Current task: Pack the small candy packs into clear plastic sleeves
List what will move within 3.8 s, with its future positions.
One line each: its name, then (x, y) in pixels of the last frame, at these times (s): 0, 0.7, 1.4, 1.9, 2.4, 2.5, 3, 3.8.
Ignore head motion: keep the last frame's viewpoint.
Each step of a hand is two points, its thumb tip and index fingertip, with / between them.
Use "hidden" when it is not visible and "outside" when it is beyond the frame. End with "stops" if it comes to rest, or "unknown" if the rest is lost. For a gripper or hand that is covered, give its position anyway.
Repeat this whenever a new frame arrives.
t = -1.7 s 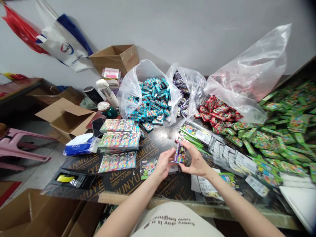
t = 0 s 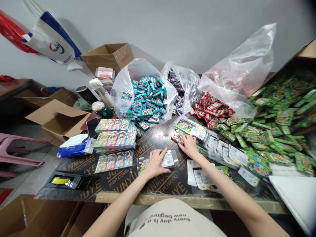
clear plastic sleeve with printed card: (157, 161) (155, 161) (162, 159) (156, 162) (154, 164) (155, 163) (158, 164) (171, 177)
red candy pack: (177, 138) (181, 151) hidden hidden hidden hidden hidden hidden
green candy pack: hidden hidden hidden (191, 145) (181, 157) (182, 153) (178, 160) hidden
left hand: (171, 170)/(168, 148) (169, 170)/(167, 144) (169, 164)/(167, 142) (182, 153)/(184, 152) (173, 165)/(169, 152) (169, 170)/(167, 149) (165, 174)/(162, 145) (162, 154)/(166, 152)
right hand: (179, 144)/(179, 134) (183, 161)/(180, 146) (203, 145)/(206, 134) (202, 157)/(199, 147) (183, 166)/(182, 150) (183, 164)/(182, 149) (184, 171)/(177, 146) (176, 150)/(180, 143)

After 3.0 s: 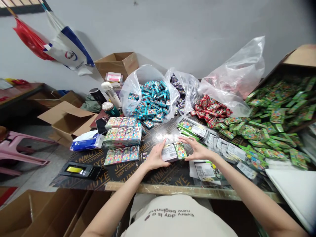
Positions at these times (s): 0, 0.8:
clear plastic sleeve with printed card: (163, 154) (174, 163)
left hand: (169, 164)/(166, 139) (166, 144)/(170, 144)
right hand: (186, 160)/(180, 138) (179, 141)/(183, 136)

